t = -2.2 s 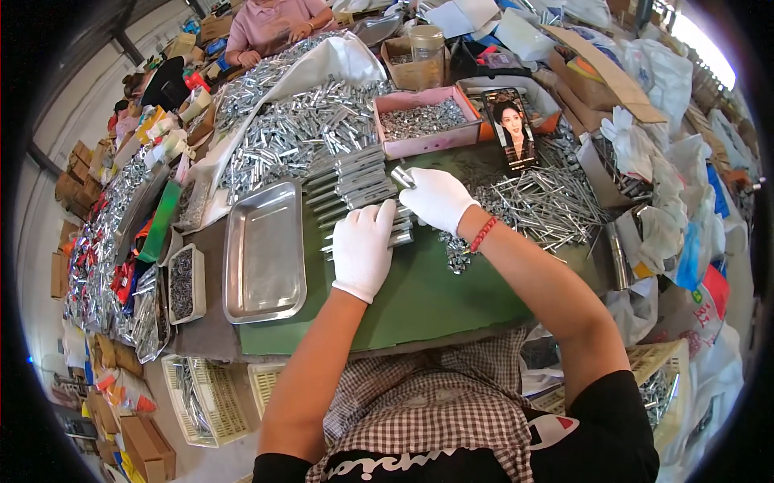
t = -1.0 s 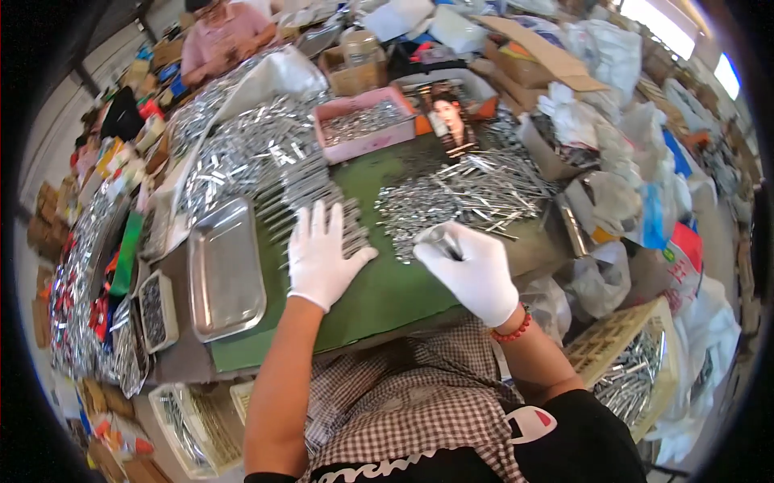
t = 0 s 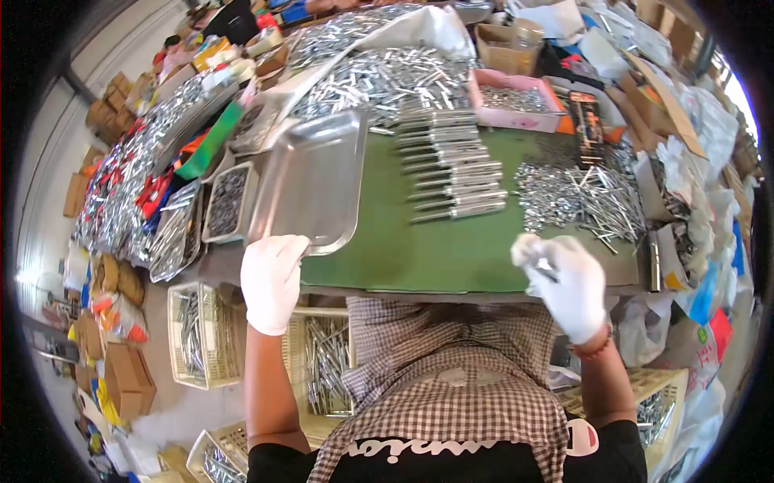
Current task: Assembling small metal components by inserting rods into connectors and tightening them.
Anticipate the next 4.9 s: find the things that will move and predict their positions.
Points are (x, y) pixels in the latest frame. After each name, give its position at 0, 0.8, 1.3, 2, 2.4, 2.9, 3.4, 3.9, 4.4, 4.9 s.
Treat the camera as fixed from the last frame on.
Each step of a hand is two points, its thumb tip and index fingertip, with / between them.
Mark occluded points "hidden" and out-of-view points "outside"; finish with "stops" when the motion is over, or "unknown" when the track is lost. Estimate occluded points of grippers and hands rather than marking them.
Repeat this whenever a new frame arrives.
steel tray: (310, 184) (165, 300) (196, 252) (244, 246) (305, 218) (343, 196) (352, 184) (387, 182) stops
slotted metal tube: (541, 266) (333, 159) (328, 185) (322, 230) (507, 246) (698, 201) (596, 223) (579, 227) (589, 225) (597, 234)
left hand: (295, 258)/(302, 244) (200, 376)/(195, 363) (220, 343)/(216, 325) (250, 331)/(251, 315) (288, 302)/(293, 292) (328, 273)/(337, 261) (340, 267)/(351, 250) (368, 162)/(369, 149) (355, 111)/(349, 110) (493, 277)/(499, 261)
right hand: (535, 263)/(538, 247) (345, 160)/(345, 163) (319, 339)/(305, 337) (332, 238)/(337, 235) (488, 239)/(469, 226) (690, 208)/(701, 193) (568, 243)/(573, 218) (555, 252)/(563, 236) (550, 251)/(558, 240) (564, 267)/(569, 243)

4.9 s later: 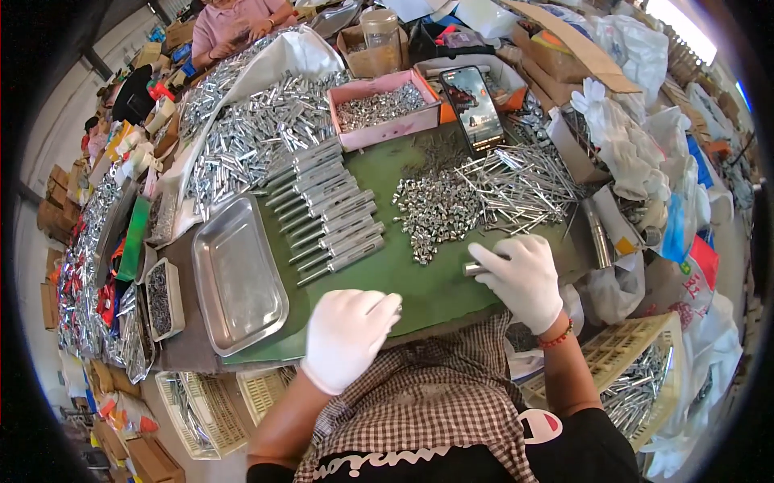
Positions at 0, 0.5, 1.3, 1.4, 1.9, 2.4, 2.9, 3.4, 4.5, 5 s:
slotted metal tube: (479, 267) (469, 254) stops
cylindrical metal connector: (397, 309) (428, 288) (435, 293) stops
left hand: (393, 320)/(394, 302) (424, 298)/(421, 290) (427, 307)/(427, 296) stops
right hand: (482, 278)/(478, 254) (504, 209)/(505, 205) (476, 284)/(468, 278) (473, 286)/(465, 282) (467, 292)/(458, 287) (494, 225)/(493, 226) (495, 241)/(486, 231) (452, 296)/(451, 292) (475, 287)/(462, 267) (593, 235)/(606, 213)

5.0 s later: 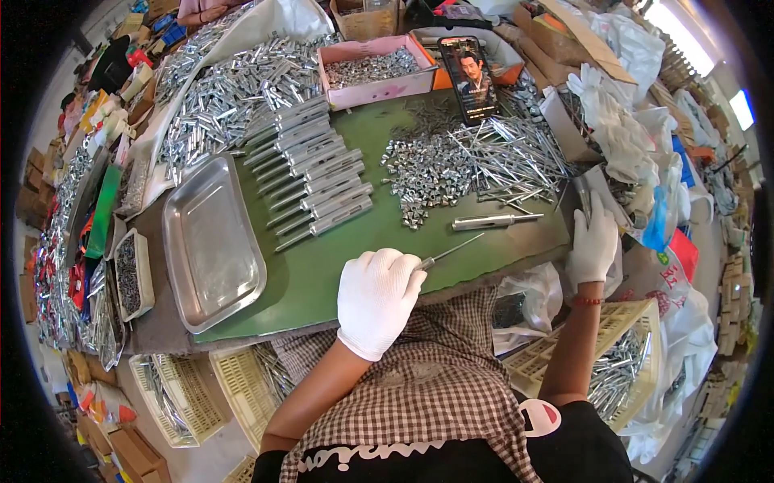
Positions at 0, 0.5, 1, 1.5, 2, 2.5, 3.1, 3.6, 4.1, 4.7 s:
slotted metal tube: (481, 222) (481, 222) (481, 222) (481, 222) (486, 222) (442, 220) (388, 266) (396, 280) (432, 286) (443, 290)
cylindrical metal connector: (426, 263) (427, 261) (424, 262) (413, 286) (474, 282) (562, 243) (574, 236) (593, 241) (530, 254) (490, 280)
thin metal rod: (458, 246) (439, 255) (455, 244) (485, 254) (515, 264) (544, 274) (528, 277) (519, 285) (482, 281) hidden
thick steel hammering tool: (584, 199) (470, 268) (579, 199) (586, 220) stops
left hand: (417, 277)/(413, 269) (419, 274)/(414, 268) (417, 276)/(412, 269) (412, 261)/(412, 245) (464, 230)/(456, 218) (446, 245)/(440, 215) (386, 263)/(383, 233) (391, 291)/(392, 254) (431, 315)/(423, 275) (438, 319)/(434, 276)
right hand: (581, 213)/(595, 192) (471, 291)/(480, 244) (537, 233)/(542, 213) (441, 286)/(434, 278) (496, 293)/(495, 265) (554, 270)/(550, 227) (566, 260)/(562, 212) (586, 267)/(589, 191) (494, 279)/(522, 192) (487, 288)/(470, 249)

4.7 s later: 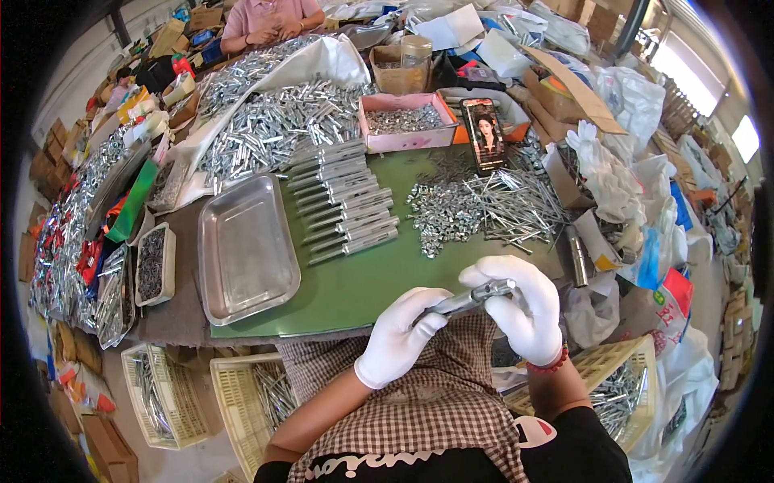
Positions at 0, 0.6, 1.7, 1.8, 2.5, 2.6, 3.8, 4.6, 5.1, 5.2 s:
slotted metal tube: (453, 304) (454, 305) (453, 259) (452, 258) (387, 247) (386, 245) hidden (404, 277) stops
left hand: (449, 325)/(446, 295) (445, 324)/(452, 301) (410, 257)/(427, 240) (427, 258)/(437, 242) (372, 260)/(375, 241) (373, 261)/(376, 241) (392, 277)/(391, 241) (390, 290)/(395, 268) (391, 291)/(390, 275) (389, 289)/(390, 273)
right hand: (490, 300)/(479, 262) (473, 326)/(471, 258) (462, 225)/(464, 220) (460, 220)/(462, 220) (448, 267)/(446, 262) (441, 258)/(440, 253) (315, 165)/(333, 158) (328, 166)/(341, 159) (453, 116)/(454, 115) (456, 110)/(456, 110)

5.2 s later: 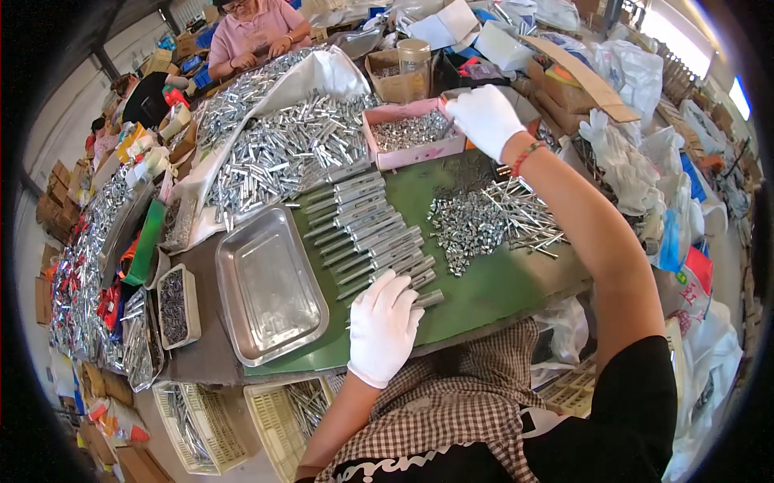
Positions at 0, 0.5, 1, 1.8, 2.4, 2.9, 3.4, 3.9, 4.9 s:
slotted metal tube: (427, 299) (428, 310) (451, 310) (455, 308) (454, 305) (455, 306) (455, 305) (451, 305) (459, 303)
small dark hand tool: hidden (505, 277) (482, 286) (491, 294) (497, 290) (506, 252) (482, 214) (498, 270) hidden
left hand: (416, 312)/(415, 297) (420, 326)/(419, 301) (440, 326)/(438, 299) (438, 320)/(455, 298) (438, 320)/(452, 298) (440, 318)/(450, 306) (439, 316)/(447, 308) (438, 316)/(446, 305) (438, 316)/(450, 300)
right hand: (462, 116)/(462, 115) (493, 283)/(495, 282) (481, 293)/(459, 297) (474, 303)/(473, 297) (478, 301)/(476, 294) (491, 254)/(493, 254) (483, 216)/(488, 213) (484, 275)/(488, 265) (473, 304)/(479, 298)

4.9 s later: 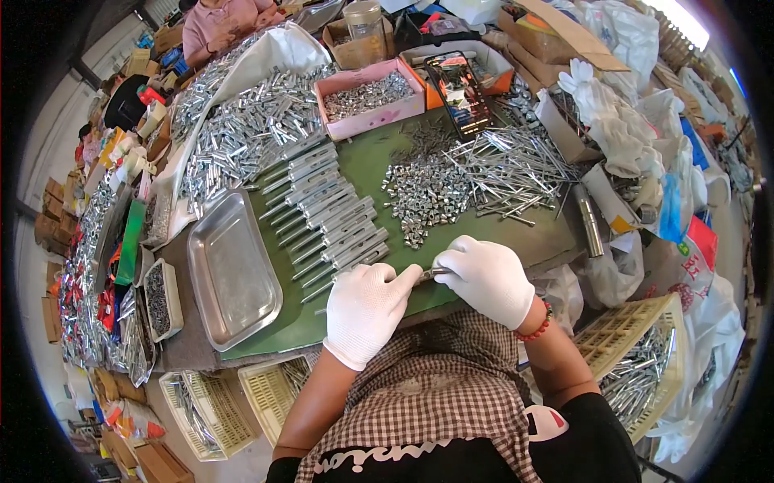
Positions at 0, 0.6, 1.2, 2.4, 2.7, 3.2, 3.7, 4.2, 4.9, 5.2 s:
slotted metal tube: (423, 277) (451, 282) hidden hidden hidden hidden hidden hidden hidden hidden
cylindrical metal connector: (440, 272) (484, 244) (481, 222) (472, 219) (466, 218) (471, 217) (468, 217) (457, 216) (485, 236) (495, 245)
thin metal rod: (322, 312) (440, 225) (476, 189) (460, 178) (460, 176) (467, 176) (461, 176) (444, 173) hidden hidden
small dark hand tool: hidden (513, 252) (510, 202) (519, 224) (515, 231) (506, 216) (499, 209) (503, 189) hidden hidden
left hand: (401, 291)/(413, 274) (467, 276)/(466, 257) (482, 227)/(491, 225) (470, 226)/(484, 214) (459, 221)/(479, 213) (467, 226)/(481, 228) (465, 227)/(479, 225) (455, 224)/(468, 217) (488, 253)/(491, 243) (480, 254)/(481, 249)
right hand: (440, 278)/(447, 271) (501, 259)/(503, 250) (514, 207)/(517, 199) (514, 220)/(515, 211) (504, 224)/(502, 213) (486, 215)/(486, 206) (480, 206)/(480, 210) (489, 187)/(500, 183) (514, 194)/(523, 176) (529, 235)/(530, 230)

